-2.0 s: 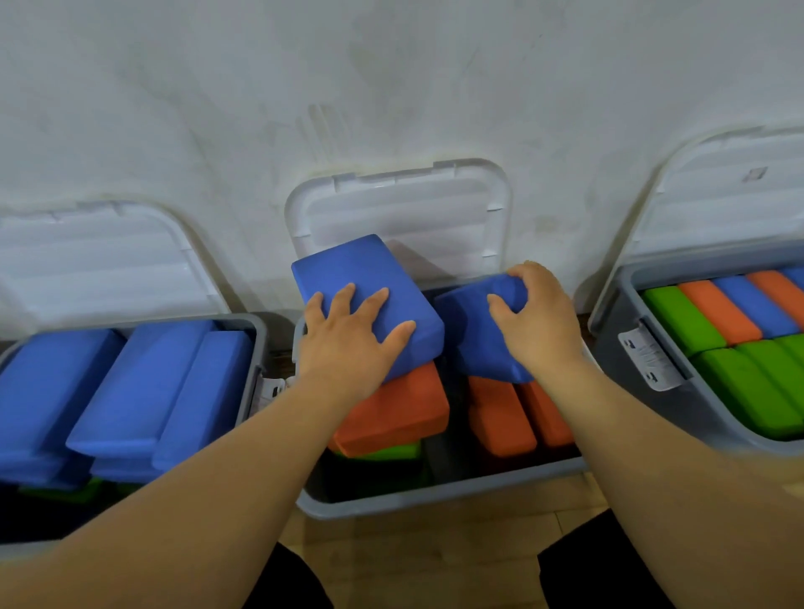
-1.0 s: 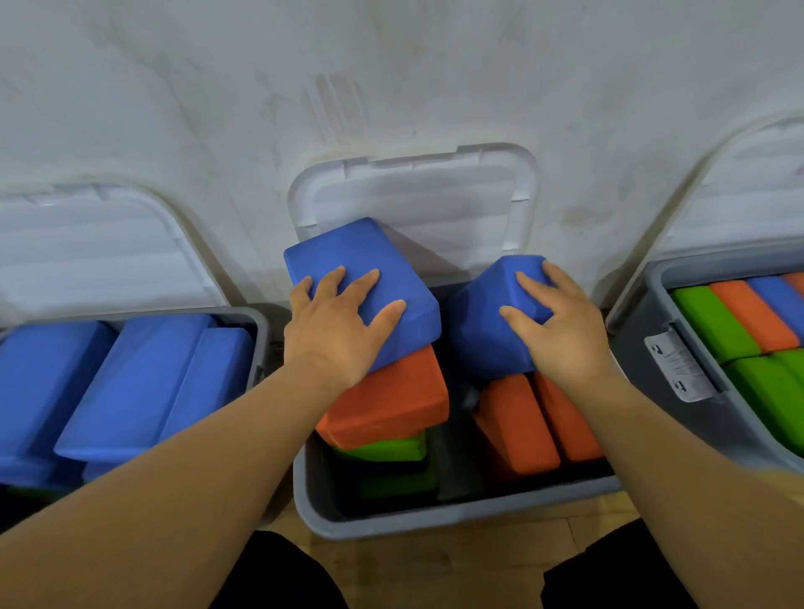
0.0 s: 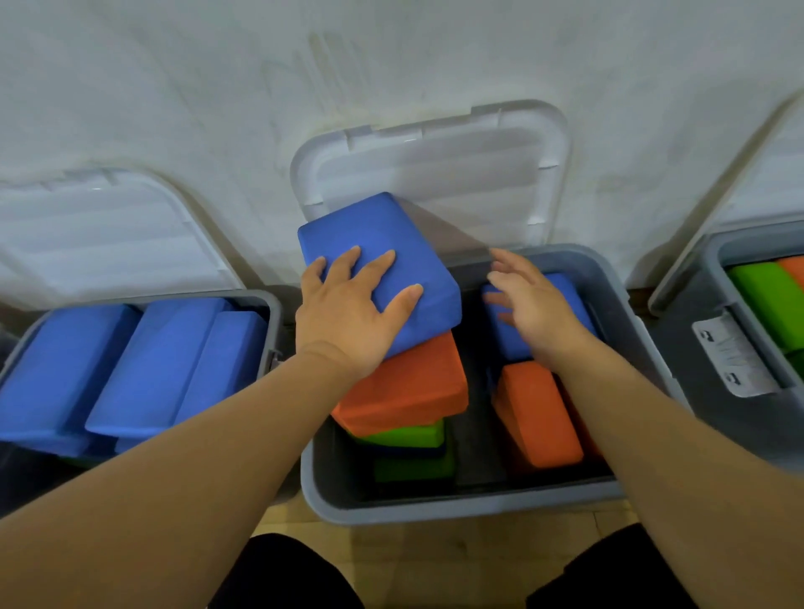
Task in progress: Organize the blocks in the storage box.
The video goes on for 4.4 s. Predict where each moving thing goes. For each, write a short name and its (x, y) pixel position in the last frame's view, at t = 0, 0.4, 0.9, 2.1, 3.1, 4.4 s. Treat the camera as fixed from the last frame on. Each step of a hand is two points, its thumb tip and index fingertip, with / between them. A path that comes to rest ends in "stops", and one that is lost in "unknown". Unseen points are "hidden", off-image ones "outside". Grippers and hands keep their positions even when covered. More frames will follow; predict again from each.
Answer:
blue foam block: (381, 270) (383, 282) (389, 286) (499, 332) (492, 444) (476, 452)
orange foam block: (407, 384) (407, 384) (407, 384) (407, 384) (407, 384) (505, 320)
left hand: (413, 287)/(385, 251) (416, 306)/(389, 265) (401, 311)/(385, 271) (404, 418)/(410, 351) (392, 411)/(400, 341) (415, 416)/(411, 361)
right hand: (489, 276)/(490, 253) (435, 291)/(422, 265) (439, 291)/(419, 264) (536, 304)/(571, 268) (470, 429)/(474, 376) (535, 320)/(576, 279)

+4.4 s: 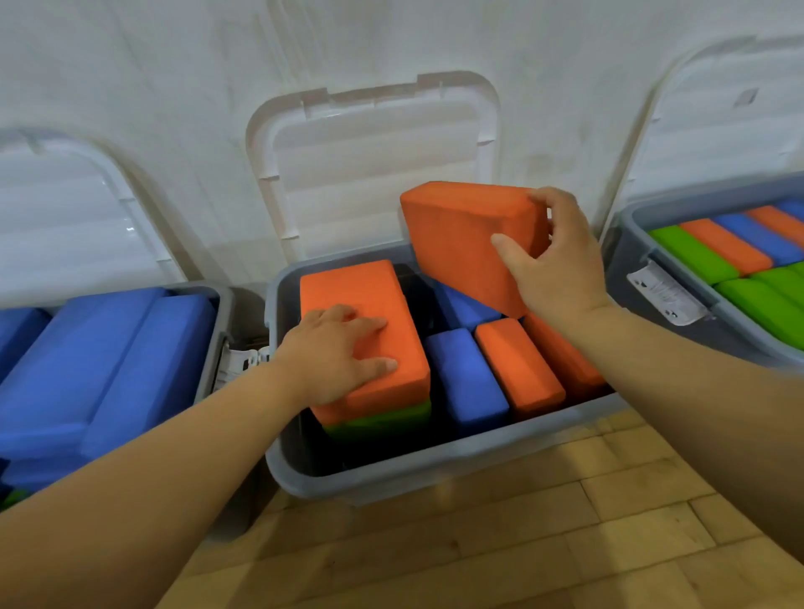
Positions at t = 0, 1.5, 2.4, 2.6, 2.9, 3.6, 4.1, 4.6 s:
orange foam block: (475, 241) (420, 297) (420, 310) stops
orange foam block: (364, 337) (364, 337) (474, 259) (495, 320) (528, 369) stops
green foam block: (381, 421) (381, 421) (381, 421) (381, 421) (378, 375) (368, 373) (355, 254) (518, 276)
left hand: (395, 361)/(383, 316) (367, 362)/(364, 319) (448, 329)/(439, 271) (453, 365)/(453, 328) (357, 371)/(339, 319) (358, 410)/(344, 351) (353, 312)/(328, 235) (472, 313)/(459, 263)
right hand: (503, 232)/(533, 192) (416, 307)/(419, 285) (483, 245)/(506, 205) (505, 307)/(526, 276) (430, 309)/(423, 277) (379, 383)/(389, 319) (384, 275)/(393, 209) (511, 267)/(526, 231)

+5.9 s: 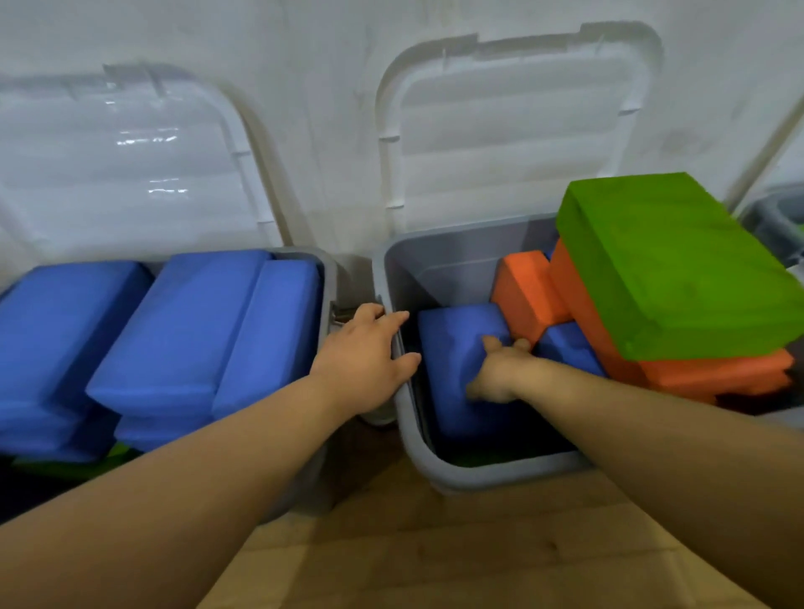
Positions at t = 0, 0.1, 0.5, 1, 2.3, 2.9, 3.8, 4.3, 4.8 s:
blue foam block: (467, 368) (454, 367) (455, 351) (553, 156) (695, 198) stops
green foam block: hidden (501, 435) (501, 435) (501, 435) (501, 435) (474, 403) (463, 285) (476, 241) (492, 346)
left hand: (419, 349)/(403, 303) (419, 349)/(403, 302) (423, 346)/(404, 298) (531, 231)/(492, 139) (400, 315)/(383, 270) (410, 351)/(405, 310) (417, 292)/(396, 242) (433, 236)/(417, 183) (477, 297)/(461, 272)
right hand: (466, 387)/(488, 341) (456, 396)/(481, 328) (459, 356)/(471, 296) (613, 162)/(633, 82) (441, 257)/(434, 208) (464, 400)/(477, 384) (473, 264)/(490, 193) (497, 219)/(523, 174) (504, 364)/(519, 278)

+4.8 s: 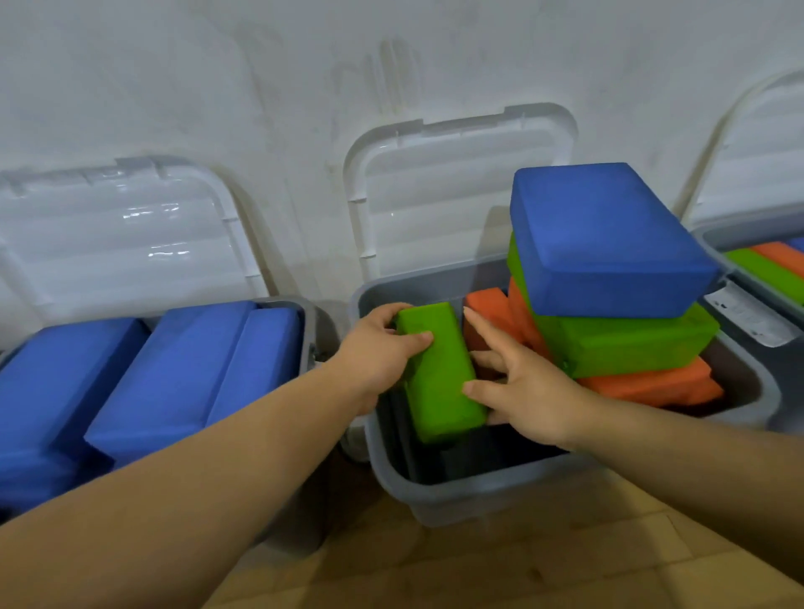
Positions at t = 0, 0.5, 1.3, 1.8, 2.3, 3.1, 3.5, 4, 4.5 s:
green foam block: (622, 337) (622, 337) (622, 337) (622, 337) (622, 337) (622, 337) (622, 337) (583, 290) (486, 257)
blue foam block: (605, 239) (605, 239) (605, 239) (569, 221) (445, 223) (438, 391) (447, 413) (432, 425) (432, 425)
green foam block: (438, 370) (495, 406) (496, 417) stops
left hand: (431, 330)/(418, 310) (481, 393)/(462, 348) (459, 317)/(434, 264) (543, 284)/(544, 225) (442, 225)/(385, 142) (412, 363)/(403, 331) (431, 420)/(423, 386) (579, 363)/(538, 309) (499, 238)/(454, 219)
right hand: (457, 388)/(461, 312) (504, 407)/(500, 373) (510, 334)/(498, 286) (582, 259)/(616, 160) (472, 230)/(498, 175) (450, 371)/(436, 329) (466, 417)/(457, 376) (585, 311)/(602, 259) (527, 291)/(528, 249)

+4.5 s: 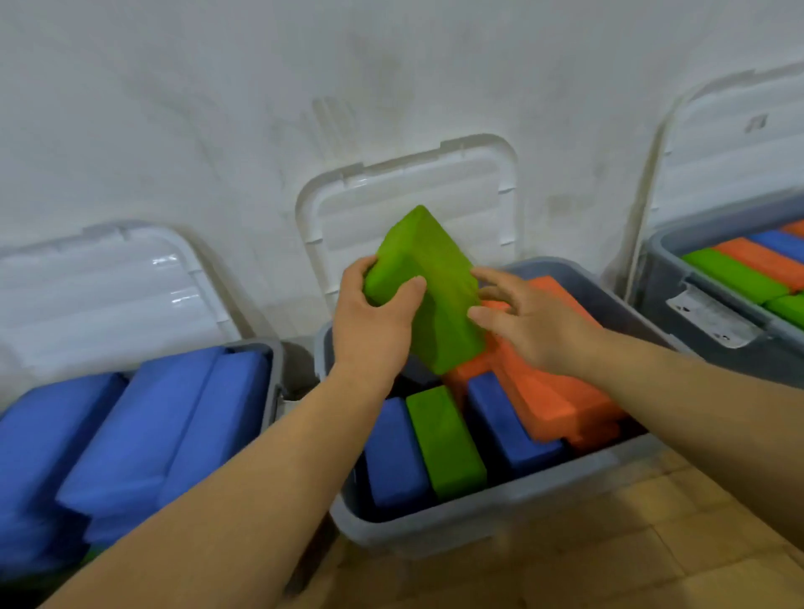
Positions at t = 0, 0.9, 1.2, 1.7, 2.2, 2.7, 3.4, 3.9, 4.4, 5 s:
orange foam block: (553, 370) (553, 370) (553, 370) (553, 370) (503, 353) (303, 318) (319, 335) (325, 308) (341, 343) (379, 359)
green foam block: (427, 289) (419, 337) (431, 341) (426, 348) (418, 351) stops
left hand: (422, 276)/(384, 260) (438, 315)/(397, 253) (435, 306)/(408, 285) (435, 348)/(409, 328) (478, 379)/(456, 340) (336, 291)/(286, 265) (335, 268)/(317, 293) (363, 285)/(324, 218) (348, 301)/(330, 266) (386, 340)/(365, 321)
right hand: (464, 321)/(467, 278) (504, 348)/(514, 309) (499, 339)/(517, 303) (501, 338)/(518, 303) (480, 323)/(511, 301) (394, 377)/(401, 347) (416, 395)/(421, 336) (413, 393)/(412, 341) (428, 390)/(423, 347) (437, 381)/(436, 347)

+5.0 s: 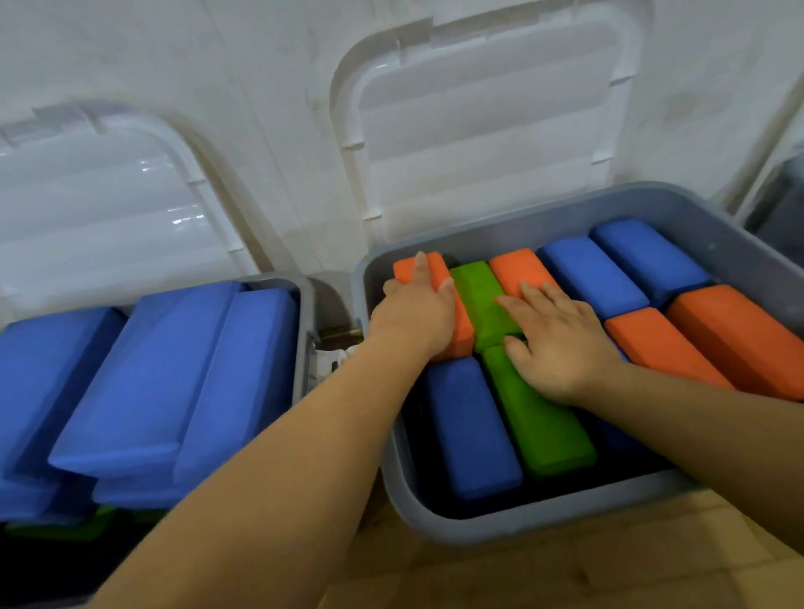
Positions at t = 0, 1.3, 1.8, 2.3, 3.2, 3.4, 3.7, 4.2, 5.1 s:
blue foam block: (239, 377) (239, 377) (239, 377) (239, 377) (146, 371) outside outside outside outside
blue foam block: (148, 374) (148, 374) (148, 374) (148, 374) (148, 374) (148, 374) (148, 374) (148, 374) (83, 385)
left hand: (445, 280)/(413, 255) (103, 382)/(84, 335) (126, 358)/(123, 310) (124, 364)/(121, 313) (119, 363)/(118, 318) (104, 349)/(95, 303) outside outside outside
right hand: (510, 336)/(503, 292) (165, 361)/(195, 307) (175, 349)/(220, 302) (177, 352)/(219, 307) (203, 334)/(216, 274) (123, 274)/(119, 197) (49, 161)/(75, 92) (110, 345)/(157, 286) (116, 399)/(157, 334)

